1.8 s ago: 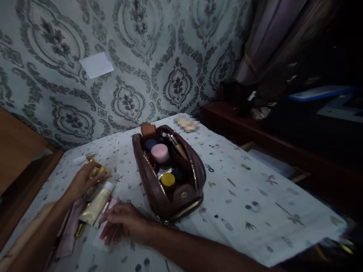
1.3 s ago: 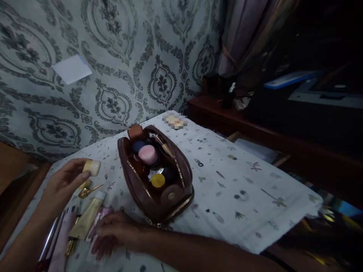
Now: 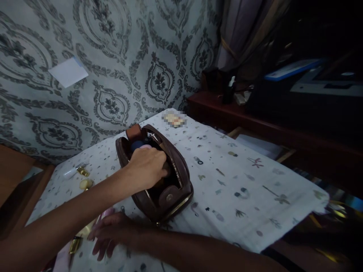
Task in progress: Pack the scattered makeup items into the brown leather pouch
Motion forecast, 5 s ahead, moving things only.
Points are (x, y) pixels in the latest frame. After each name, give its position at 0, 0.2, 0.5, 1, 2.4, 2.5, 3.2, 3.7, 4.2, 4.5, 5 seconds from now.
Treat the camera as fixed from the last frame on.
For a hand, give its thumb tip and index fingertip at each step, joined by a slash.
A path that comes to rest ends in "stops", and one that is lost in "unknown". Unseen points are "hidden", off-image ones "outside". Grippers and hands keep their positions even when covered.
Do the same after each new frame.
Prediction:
left hand: (164, 170)/(156, 168) (164, 170)/(157, 168) (163, 169)/(158, 168) (161, 170)/(158, 172) (137, 167)/(142, 167) (148, 169)/(147, 171) (157, 175)/(160, 173) (157, 166)/(156, 168) (96, 189)/(102, 183) (97, 224)/(112, 214) (158, 224)/(155, 201)
right hand: (90, 238)/(92, 240) (89, 239)/(91, 241) (88, 241)/(91, 242) (85, 240)/(92, 243) (89, 243)/(90, 248) (89, 245)/(90, 248) (85, 249)/(89, 250) (85, 250)/(88, 249) (75, 271)/(86, 264) outside (150, 166)/(148, 168)

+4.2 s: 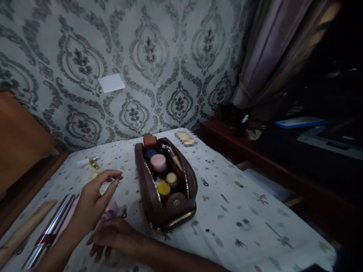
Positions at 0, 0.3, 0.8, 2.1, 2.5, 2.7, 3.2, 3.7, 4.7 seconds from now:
small cream jar with gold lid: (94, 175) (94, 175) (94, 175) (94, 175) (94, 175) (94, 175) (94, 175) (96, 175) (90, 196)
left hand: (120, 179)/(123, 176) (114, 209)/(125, 206) (168, 224)/(169, 203) (144, 235)/(154, 221) (98, 205)/(101, 195) (96, 209)/(99, 197) (77, 213)/(84, 203) (95, 205)/(100, 204) (84, 206)/(79, 191)
right hand: (90, 243)/(93, 245) outside (166, 172)/(163, 174) (172, 174)/(165, 177) (103, 230)/(104, 235) (102, 234)/(93, 220) (91, 220)/(84, 216) (90, 179)/(93, 172) (84, 196)/(87, 191)

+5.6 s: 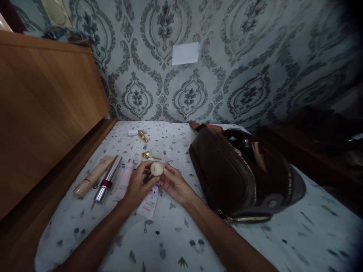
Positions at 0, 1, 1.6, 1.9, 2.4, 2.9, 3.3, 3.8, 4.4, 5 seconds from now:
small cream jar with gold lid: (157, 168) (184, 183) (273, 155) hidden hidden hidden (262, 174) hidden hidden (248, 175)
left hand: (158, 176)/(155, 165) (171, 192)/(173, 177) (255, 209)/(271, 204) (252, 205)/(269, 205) (247, 205)/(267, 204) (247, 207)/(265, 204) (259, 205)/(276, 203) (241, 168)/(238, 171) (243, 170)/(239, 171) (240, 171)/(235, 174)
right hand: (163, 170)/(157, 164) (193, 202)/(175, 171) (274, 160)/(267, 150) (255, 170)/(245, 166) (242, 170)/(236, 171) (244, 172)/(233, 169) (262, 198)/(260, 203) (259, 198)/(259, 204) (257, 199)/(253, 203) (275, 204)/(272, 211)

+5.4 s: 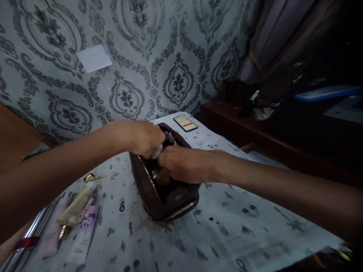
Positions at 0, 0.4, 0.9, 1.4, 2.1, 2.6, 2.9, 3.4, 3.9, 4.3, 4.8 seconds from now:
small cream jar with gold lid: (156, 152) (150, 150) (150, 151) (149, 155) (157, 167) (156, 167) (155, 168) (154, 169) (153, 167) (153, 169) (153, 171)
left hand: (151, 152)/(153, 149) (156, 149)/(152, 145) (157, 149)/(153, 146) (151, 152)/(148, 153) (158, 163)/(155, 161) (152, 161)/(154, 158) (150, 161)/(153, 156) (152, 165)/(153, 158) (151, 164)/(153, 155) (146, 162)/(152, 153) (146, 163)/(150, 154)
right hand: (168, 172)/(170, 177) (164, 180)/(159, 181) (163, 180)/(159, 180) (164, 177)/(163, 180) (181, 169)/(184, 180) (175, 172)/(173, 175) (172, 171)/(170, 174) (176, 169)/(171, 171) (169, 169)/(165, 167) (163, 169)/(157, 167) (166, 171)/(161, 168)

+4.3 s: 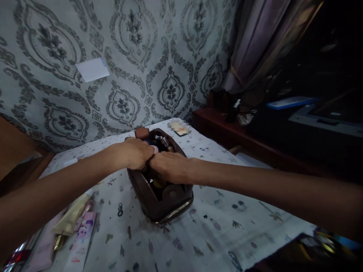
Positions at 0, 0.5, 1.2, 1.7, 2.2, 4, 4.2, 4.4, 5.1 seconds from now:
left hand: (144, 164)/(149, 156) (144, 166)/(147, 157) (144, 165)/(146, 159) (158, 167)/(163, 160) (163, 172)/(163, 167) (99, 171)/(105, 166) (83, 206)/(89, 199) (72, 224)/(80, 217) (37, 239)/(47, 236)
right hand: (160, 171)/(154, 170) (163, 173)/(158, 171) (172, 182)/(168, 191) (173, 147)/(172, 154) (202, 161)/(194, 168) (156, 174)/(153, 174) (152, 169)/(149, 170) (152, 170)/(150, 172) (149, 164)/(145, 170)

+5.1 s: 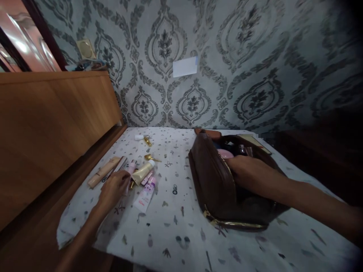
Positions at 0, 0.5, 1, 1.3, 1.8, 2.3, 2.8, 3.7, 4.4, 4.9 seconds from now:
small shiny gold bottle: (132, 184) (132, 184) (133, 185) (133, 185) (124, 178) (131, 167) stops
white bottle with silver cap: (140, 137) (140, 137) (140, 137) (140, 137) (140, 137) (140, 137) (140, 137) (138, 140) (155, 181) (164, 195)
left hand: (129, 177)/(131, 178) (139, 187)/(141, 187) (131, 184)/(130, 183) (133, 186)/(131, 186) (125, 178)/(125, 178) (132, 168)/(134, 167) (129, 143)/(129, 143) (138, 141)/(137, 139) (153, 183)/(153, 177) (164, 206)/(162, 192)
right hand: (229, 167)/(220, 170) (188, 192)/(182, 196) (161, 195)/(155, 192) (162, 195)/(157, 193) (163, 194)/(157, 194) (162, 195)/(158, 196) (163, 194)/(158, 195) (165, 195)/(158, 196) (167, 193)/(165, 181) (166, 202)/(165, 188)

